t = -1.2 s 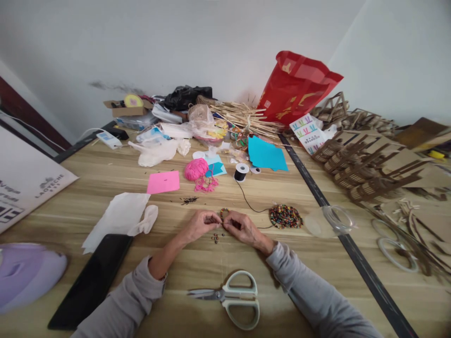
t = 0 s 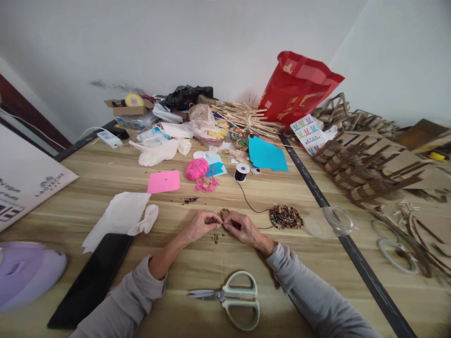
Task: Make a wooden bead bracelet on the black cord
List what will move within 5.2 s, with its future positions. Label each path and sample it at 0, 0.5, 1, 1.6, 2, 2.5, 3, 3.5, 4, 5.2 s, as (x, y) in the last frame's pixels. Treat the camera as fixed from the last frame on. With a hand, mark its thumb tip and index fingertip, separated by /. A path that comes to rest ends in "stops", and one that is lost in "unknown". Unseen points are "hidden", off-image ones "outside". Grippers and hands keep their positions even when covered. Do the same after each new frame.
right hand: (224, 225)/(225, 228) (224, 226)/(225, 229) (224, 227)/(224, 229) (224, 226)/(224, 228) (223, 226)/(224, 228) (222, 229)/(226, 230) (222, 230)/(224, 228) (225, 231)/(228, 229) (223, 226)/(223, 226) (231, 216)/(230, 217)

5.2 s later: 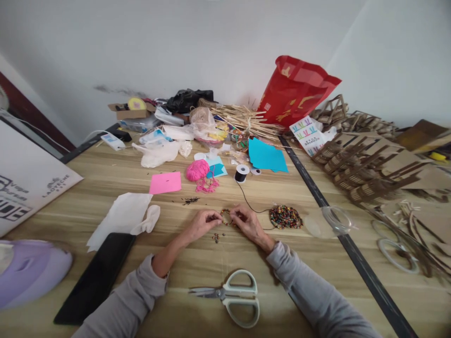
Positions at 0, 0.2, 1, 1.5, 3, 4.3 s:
right hand: (231, 215)/(230, 217) (231, 216)/(230, 218) (230, 216)/(229, 218) (230, 217)/(230, 220) (236, 212)/(235, 215) (241, 228)/(239, 229)

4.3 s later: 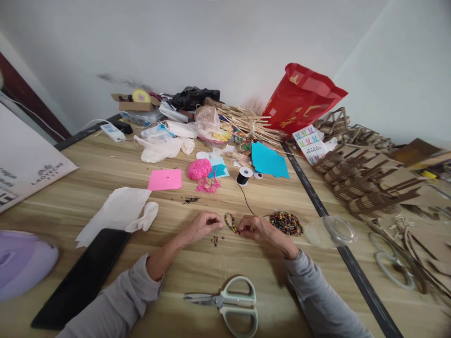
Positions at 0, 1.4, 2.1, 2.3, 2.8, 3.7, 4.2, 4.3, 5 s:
right hand: (242, 233)/(240, 234) (240, 232)/(239, 231) (234, 230)/(234, 231) (231, 229)/(229, 230) (225, 225)/(225, 227) (226, 227)/(219, 218) (228, 224)/(225, 222) stops

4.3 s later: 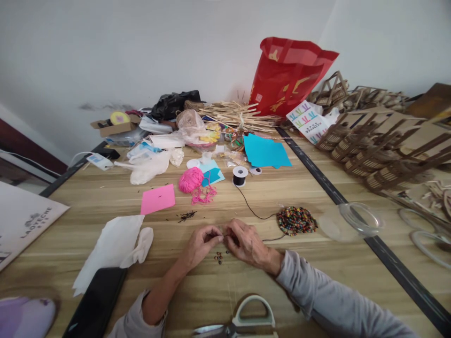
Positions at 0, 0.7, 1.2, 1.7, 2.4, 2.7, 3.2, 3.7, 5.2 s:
left hand: (223, 238)/(221, 240) (222, 237)/(221, 241) (222, 237)/(221, 241) (222, 238)/(221, 240) (224, 264)/(224, 257) (218, 263)/(222, 262) (222, 262)/(225, 256) (226, 258)/(228, 259) (214, 256)/(216, 259)

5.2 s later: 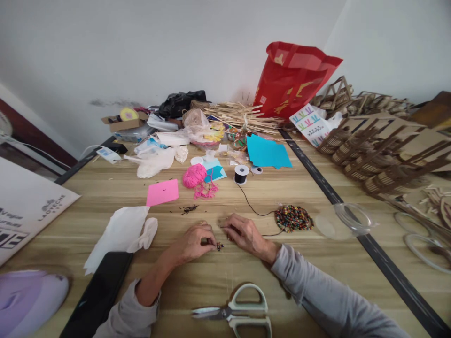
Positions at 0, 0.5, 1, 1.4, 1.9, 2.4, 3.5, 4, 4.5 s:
left hand: (214, 246)/(216, 249) (215, 245)/(218, 245) (222, 250)/(225, 251) (223, 246)/(224, 248) (219, 232)/(219, 231) stops

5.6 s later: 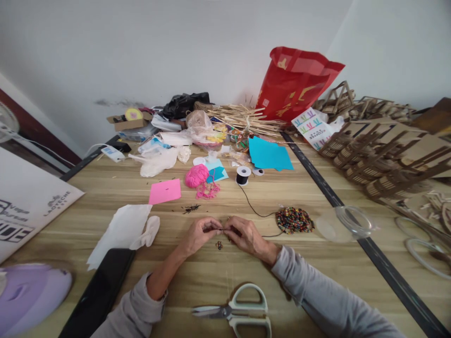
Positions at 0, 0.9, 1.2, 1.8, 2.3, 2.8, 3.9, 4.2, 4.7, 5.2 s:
left hand: (222, 232)/(222, 230) (221, 232)/(221, 232) (220, 232)/(220, 231) (222, 233)/(220, 234) (221, 231)/(219, 231) (223, 230)/(220, 232) (219, 235)/(220, 236) (219, 240)/(219, 242) (218, 244)/(220, 247) (217, 245)/(219, 249)

